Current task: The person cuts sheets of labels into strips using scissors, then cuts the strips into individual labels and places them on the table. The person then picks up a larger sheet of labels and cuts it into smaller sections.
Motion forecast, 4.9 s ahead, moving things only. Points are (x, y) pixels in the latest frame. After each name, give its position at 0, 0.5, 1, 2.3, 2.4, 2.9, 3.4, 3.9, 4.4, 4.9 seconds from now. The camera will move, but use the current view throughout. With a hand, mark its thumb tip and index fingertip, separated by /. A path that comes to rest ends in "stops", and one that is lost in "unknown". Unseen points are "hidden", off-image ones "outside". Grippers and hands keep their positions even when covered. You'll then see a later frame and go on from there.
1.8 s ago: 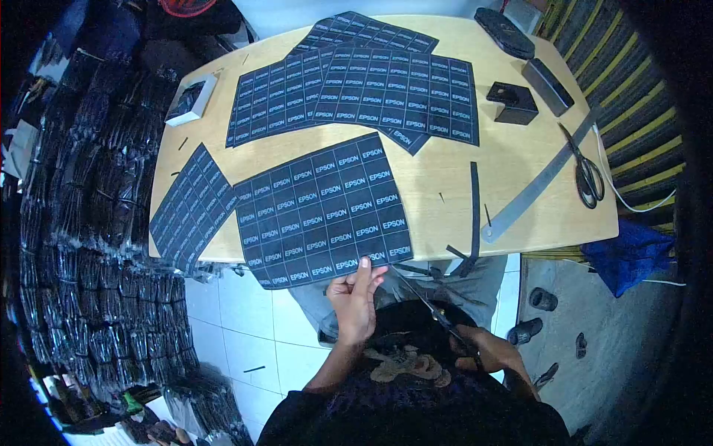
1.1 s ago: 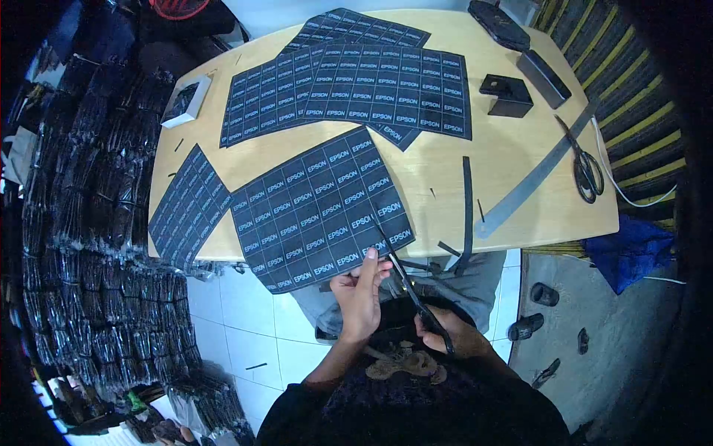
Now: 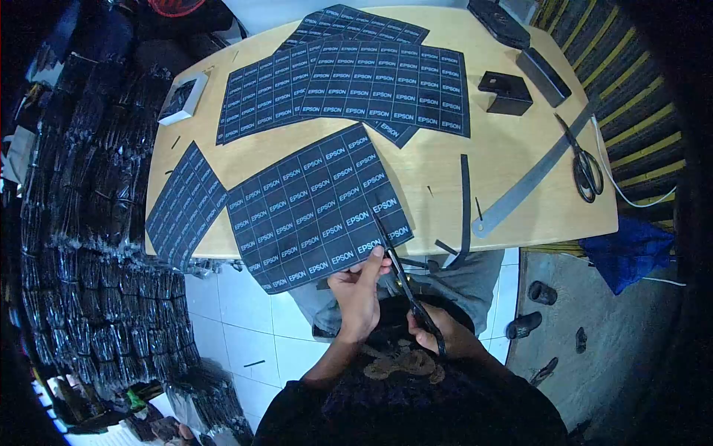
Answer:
black EPSON label sheet: (320, 207) (320, 207) (320, 207) (320, 207) (320, 207) (318, 208) (321, 209) (322, 212) (317, 214) (310, 221)
left hand: (377, 251)/(374, 254) (377, 252)/(374, 256) (378, 251)/(374, 258) (381, 251)/(374, 260) (381, 251)/(374, 260) (379, 252)/(373, 259) (379, 256)/(373, 265) (383, 261)/(376, 265) (361, 246)/(369, 253) (358, 244)/(362, 249)
right hand: (410, 340)/(414, 326) (410, 340)/(414, 326) (411, 336)/(416, 329) (404, 329)/(406, 331) (402, 330)/(406, 332) (398, 330)/(404, 332) (401, 327)/(403, 325) (398, 319)/(403, 318) stops

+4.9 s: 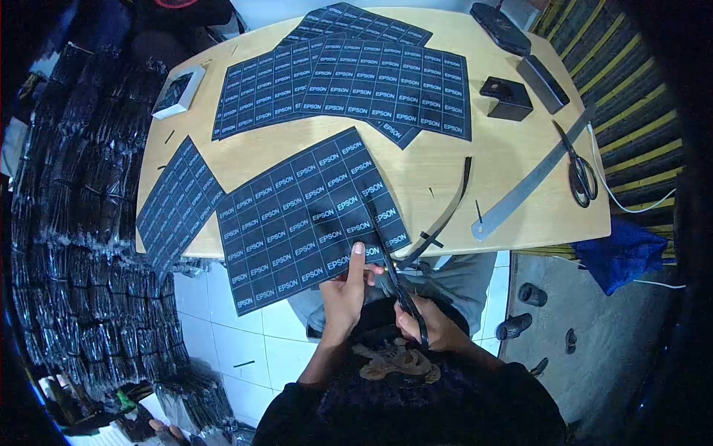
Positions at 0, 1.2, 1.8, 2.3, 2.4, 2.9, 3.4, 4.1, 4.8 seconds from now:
large black tailor scissors: (393, 277) (390, 274) (391, 269) (388, 266) (388, 266) (389, 265) (388, 262) (385, 260) (381, 256)
black EPSON label sheet: (311, 221) (305, 220) (303, 226) (306, 228) (305, 228) (303, 229) (304, 233) (303, 234) (301, 238)
right hand: (394, 320)/(401, 319) (393, 314)/(399, 323) (392, 311)/(403, 317) (389, 304)/(391, 309) (390, 303)/(390, 307) (391, 301)/(397, 312) (391, 300)/(397, 308) (388, 292)/(393, 305) (390, 289)/(392, 308)

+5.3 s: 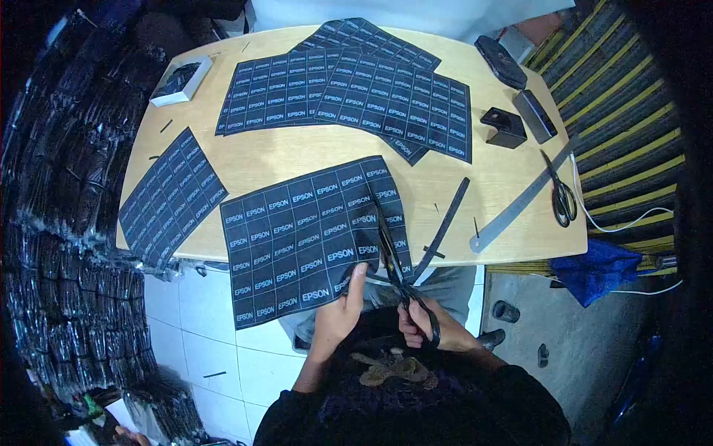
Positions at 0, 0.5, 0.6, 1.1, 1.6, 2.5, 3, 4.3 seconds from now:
large black tailor scissors: (393, 263) (395, 256) (395, 257) (394, 255) (393, 254) (396, 249) (394, 245) (418, 191)
black EPSON label sheet: (312, 240) (318, 251) (317, 251) (312, 253) (309, 253) (299, 265) (294, 268) (285, 226)
strip of EPSON labels: hidden hidden hidden hidden hidden (396, 216) (399, 219) (412, 158)
left hand: (362, 269)/(360, 263) (369, 286)/(367, 282) (370, 287)/(366, 281) (365, 290)/(363, 285) (362, 287)/(360, 281) (364, 293)/(361, 287) (364, 292)/(358, 284) (338, 268)/(343, 265)
right hand: (409, 303)/(404, 321) (406, 288)/(404, 309) (405, 288)/(405, 308) (404, 289)/(410, 311) (405, 290)/(412, 310) (406, 283)/(413, 301) (404, 281)/(411, 304) (424, 210)/(431, 231)

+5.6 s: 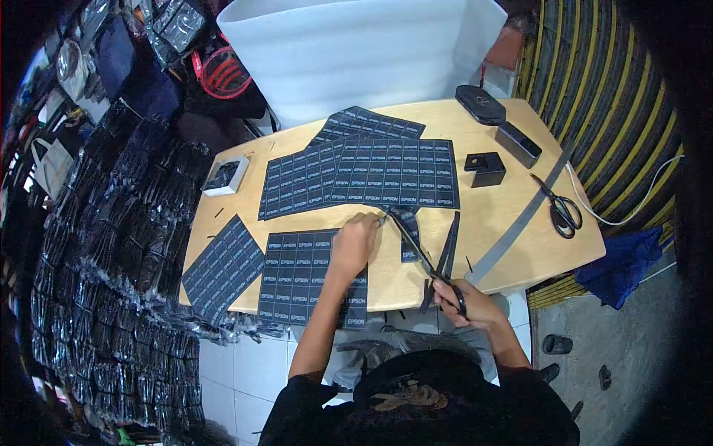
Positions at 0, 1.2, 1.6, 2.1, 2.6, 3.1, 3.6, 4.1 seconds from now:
large black tailor scissors: (424, 262) (447, 212) (454, 216) (458, 238) (444, 303) (435, 309) (433, 310) (451, 286)
strip of EPSON labels: (405, 223) (396, 270) (394, 269) (391, 281) (367, 273) (375, 295) (376, 295) (359, 293)
left hand: (376, 226)/(376, 219) (398, 287)/(389, 268) (395, 281)/(388, 263) (385, 277)/(367, 243) (365, 291)/(368, 245) (373, 311)/(388, 267) (375, 310)/(390, 267) (368, 265)/(375, 235)
right hand: (439, 280)/(440, 303) (409, 275)/(430, 272) (406, 273)/(427, 273) (446, 307)/(451, 295) (482, 358)/(478, 321) (475, 353)/(466, 333) (464, 347)/(465, 335) (466, 332)/(478, 327)

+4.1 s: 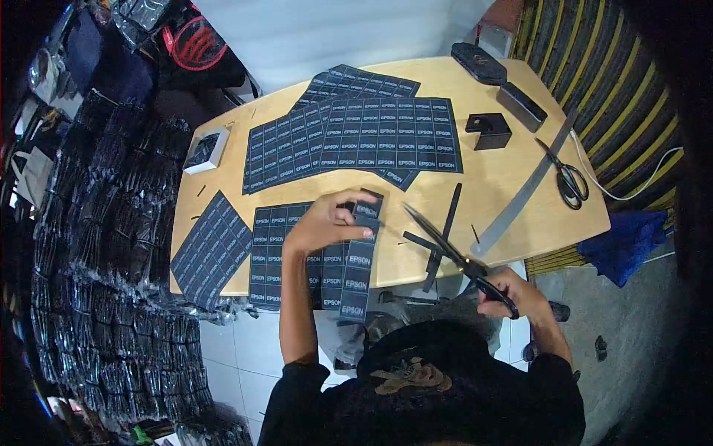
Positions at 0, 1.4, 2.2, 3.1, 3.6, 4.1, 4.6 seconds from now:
large black tailor scissors: (459, 261) (487, 216) (442, 291) (440, 291) (437, 290) (465, 261) (429, 224)
strip of EPSON labels: (358, 271) (379, 265) (378, 289) (373, 301) (372, 302) (347, 250) (409, 274)
single EPSON label: (368, 207) (366, 183) stops
single EPSON label: hidden hidden hidden hidden (390, 253) (381, 181) (381, 181)
left hand: (366, 239)/(372, 205) (389, 262)/(376, 222) (385, 289)/(389, 250) (385, 289)/(390, 250) (385, 289)/(386, 244) (362, 231)/(330, 163) (425, 280)/(394, 223)
right hand: (476, 312)/(489, 306) (477, 279)/(472, 260) (474, 336)/(478, 320) (475, 336)/(477, 321) (468, 323)/(477, 318) (483, 305)/(497, 306) (421, 283)/(429, 283)

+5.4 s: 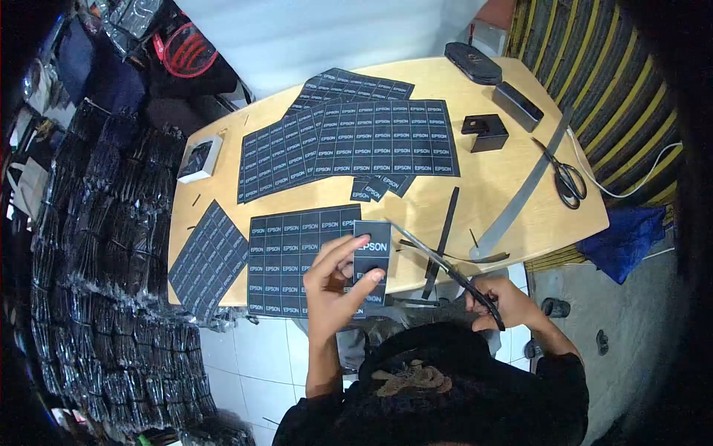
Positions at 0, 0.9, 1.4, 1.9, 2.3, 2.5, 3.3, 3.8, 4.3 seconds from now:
large black tailor scissors: (453, 272) (442, 301) (440, 299) (439, 297) (440, 297) (466, 277) (430, 225) (460, 258) (450, 301)
strip of EPSON labels: (371, 265) (380, 296) (380, 294) (378, 296) (369, 309) (368, 257) (418, 273) (384, 261) (395, 280)
single EPSON label: hidden hidden hidden hidden (388, 262) (382, 209) (393, 208) stops
left hand: (380, 273)/(364, 238) (390, 302)/(387, 259) (390, 300)/(386, 258) (389, 302)/(385, 259) (386, 300)/(382, 256) (384, 254)/(370, 200) (411, 289)/(393, 253) (392, 282)/(379, 248) (390, 304)/(396, 265)
right hand: (471, 332)/(475, 308) (476, 344)/(478, 326) (472, 340)/(478, 323) (469, 333)/(478, 322) (470, 328)/(487, 319) (484, 318)/(500, 312) (427, 285)/(437, 284) (472, 318)/(469, 296) (485, 342)/(482, 322)

